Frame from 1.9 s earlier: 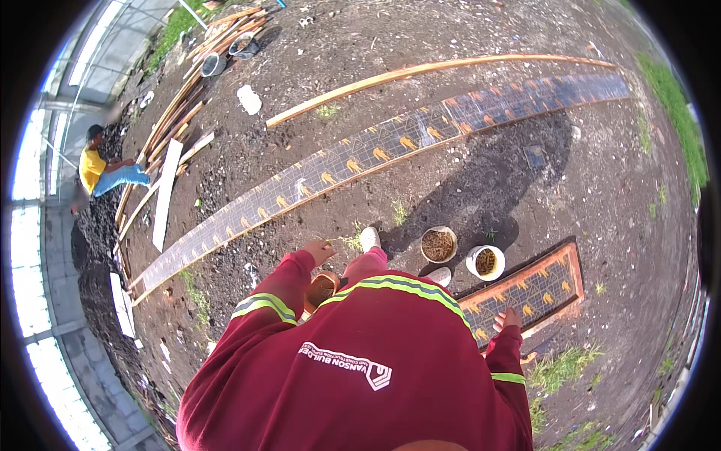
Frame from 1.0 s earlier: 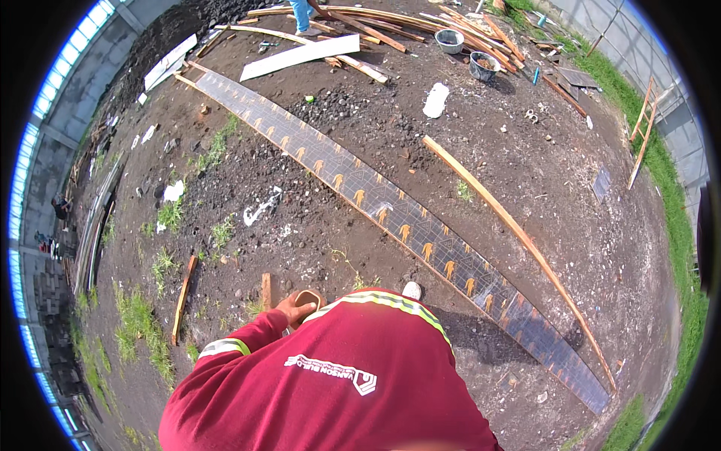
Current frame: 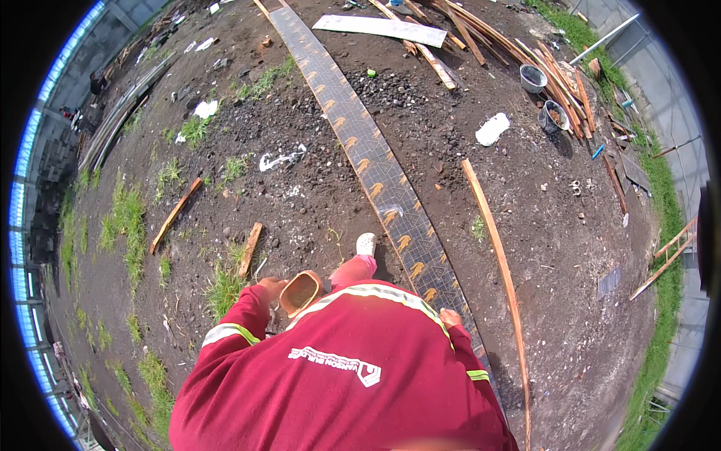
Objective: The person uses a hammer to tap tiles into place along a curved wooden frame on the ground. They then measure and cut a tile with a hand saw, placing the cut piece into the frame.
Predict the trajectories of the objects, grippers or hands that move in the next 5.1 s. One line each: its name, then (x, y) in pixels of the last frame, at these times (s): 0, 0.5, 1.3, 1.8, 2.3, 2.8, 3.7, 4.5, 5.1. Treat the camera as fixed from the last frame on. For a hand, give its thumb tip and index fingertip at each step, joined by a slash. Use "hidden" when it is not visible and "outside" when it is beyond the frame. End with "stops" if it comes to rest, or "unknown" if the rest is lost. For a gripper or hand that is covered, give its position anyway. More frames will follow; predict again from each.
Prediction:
green tape measure: (371, 73) (371, 73) (371, 73) (371, 73) (371, 73) (371, 83) (430, 48) (445, 20) (460, 33)
left hand: (288, 282)/(282, 283) (314, 191)/(307, 195) (359, 121)/(352, 128) (361, 95)/(353, 103) (369, 81)/(360, 87) (372, 92)/(362, 94) (422, 61)/(421, 71) (430, 32)/(425, 33) (411, 29)/(409, 32)
right hand: (440, 308)/(440, 310) (462, 271)/(461, 279) (496, 94)/(496, 98) (457, 103)/(466, 106) (438, 95)/(446, 95) (440, 82)/(451, 85) (423, 54)/(430, 58) (447, 30)/(438, 30) (460, 51)/(459, 57)

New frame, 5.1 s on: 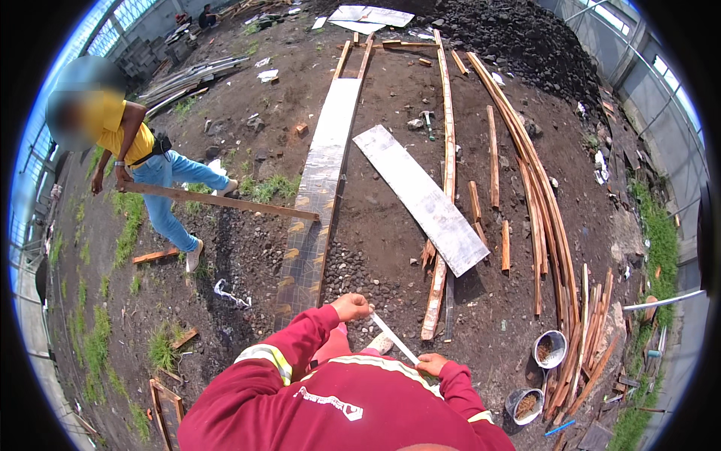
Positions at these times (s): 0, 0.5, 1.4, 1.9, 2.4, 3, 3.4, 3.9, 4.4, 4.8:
green tape measure: (421, 364) (419, 359) (300, 290) (316, 304) (332, 272) (310, 239) (310, 196) (320, 174) (310, 101) (315, 87)
grey rectangular plywood panel: (419, 196) (419, 196) (419, 196) (419, 196) (424, 211) (453, 150) (455, 98) (507, 47) (511, 62) (531, 61)
left hand: (370, 310)/(365, 312) (370, 304)/(372, 306) (307, 269)/(308, 281) (305, 297)/(307, 311) (320, 267)/(320, 280) (302, 222)/(307, 238) (302, 185)/(308, 193) (310, 167)/(317, 174) (307, 110)/(309, 117) (310, 99)/(307, 105)
right hand: (415, 366)/(413, 365) (412, 353)/(408, 355) (429, 298)/(435, 305) (460, 280)/(464, 294) (463, 261)/(461, 266) (512, 147)/(516, 150) (508, 60)/(508, 64) outside/(560, 4) (516, 22)/(525, 25) (564, 20)/(574, 28)

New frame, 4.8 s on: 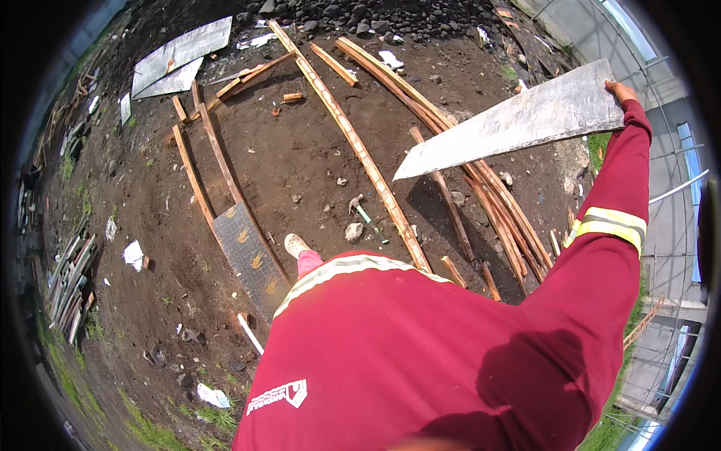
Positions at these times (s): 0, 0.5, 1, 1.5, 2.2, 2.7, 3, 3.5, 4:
green tape measure: (257, 345) (196, 261) (210, 193) (213, 101) (224, 58) (204, 62) (202, 62) (197, 73) (191, 71)
grey rectangular plywood panel: (518, 122) (502, 142) (431, 154) (422, 166) (411, 182) stops
left hand: (259, 347)/(267, 358) (182, 232)/(191, 242) (187, 183)/(197, 181) (185, 108)/(196, 105) (177, 186)/(185, 184) (323, 118)/(330, 124) (262, 134)/(266, 135) (212, 131)/(214, 130) (232, 147)/(233, 146)
right hand: (603, 80)/(609, 88) (550, 211)/(546, 224) (394, 149)/(397, 156) (202, 102)/(198, 109) (227, 59)/(230, 61) (205, 66)/(209, 66) (203, 66)/(207, 65) (200, 73)/(202, 71) (200, 66)/(202, 64)

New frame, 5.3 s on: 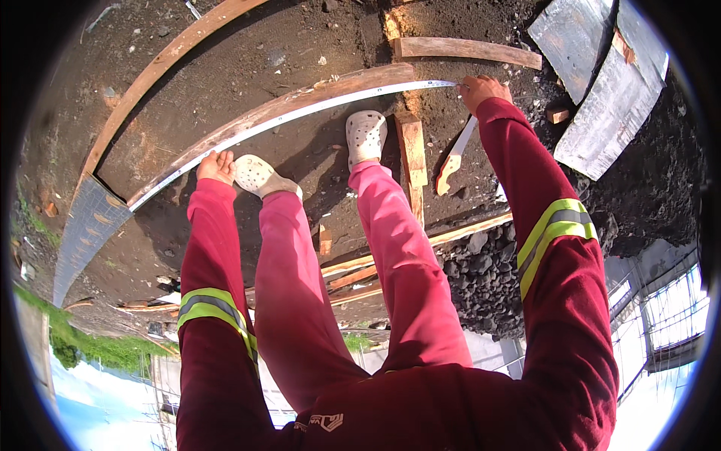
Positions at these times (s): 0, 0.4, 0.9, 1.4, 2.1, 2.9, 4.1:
green tape measure: (466, 87) (433, 84) (426, 83) (423, 83) stops
right hand: (460, 86)/(467, 84) (429, 80)/(438, 77) (422, 79)/(431, 78) (418, 78)/(427, 78) stops

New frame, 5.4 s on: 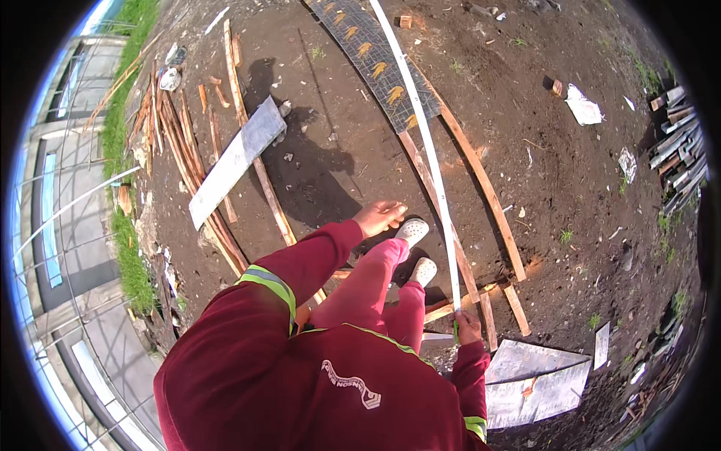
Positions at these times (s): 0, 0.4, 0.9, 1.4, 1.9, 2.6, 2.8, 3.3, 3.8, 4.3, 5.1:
green tape measure: (458, 328) (444, 290) (455, 216) (463, 151) (352, 27) (224, 37) (214, 48) (211, 49) (192, 76) (190, 116) (195, 181)
grey rectangular plywood panel: (237, 160) (237, 160) (237, 160) (237, 160) (237, 160) (237, 160) (237, 160) (260, 157) (244, 157) (225, 175) (221, 193)
left hand: (401, 207)/(405, 210) (404, 290)/(409, 280) (310, 289)/(311, 296) (296, 226)/(298, 232) (295, 191)/(301, 200) (253, 135)/(270, 134) (265, 133)/(279, 128) (297, 115)/(307, 107) (258, 122)/(262, 124) (197, 165)/(206, 163) (186, 188)/(192, 188)
right hand: (458, 309)/(452, 314) (447, 264)/(439, 274) (449, 188)/(444, 201) (454, 127)/(451, 141) (337, 21)/(340, 28) (217, 47)/(223, 45) (209, 62)/(213, 58) (210, 60)/(215, 54) (191, 89)/(195, 83) (186, 132)/(191, 127) (189, 199)/(196, 197)

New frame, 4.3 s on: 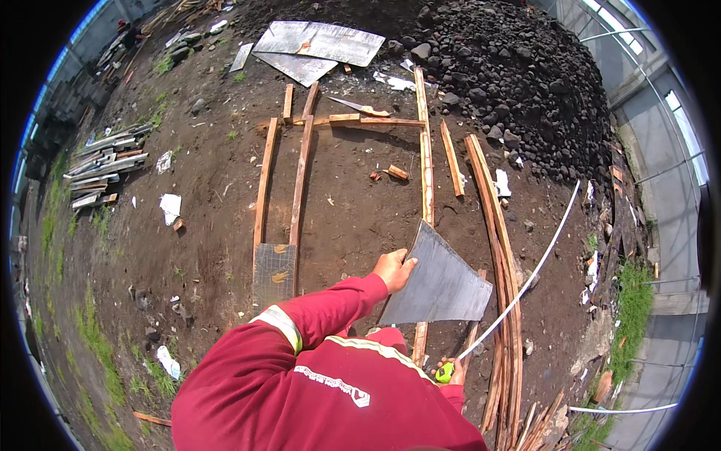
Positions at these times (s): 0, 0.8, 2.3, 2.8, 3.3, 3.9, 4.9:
green tape measure: (445, 372) (476, 301) (470, 189) (401, 146) (391, 162) (314, 150) (352, 158)
grey rectangular plywood panel: (439, 284) (428, 240) (360, 143) (290, 106) (289, 99) (276, 123) (291, 118)
left hand: (415, 259)/(410, 260) (395, 202)/(389, 199) (313, 70)/(305, 77) (233, 70)/(228, 78) (240, 61)/(235, 69) (218, 94)/(216, 99) (224, 147)/(220, 156)
right hand: (460, 358)/(451, 360) (491, 287)/(483, 286) (429, 192)/(429, 203) (390, 170)/(387, 175) (386, 152)/(382, 155) (311, 149)/(305, 153) (347, 155)/(349, 163)

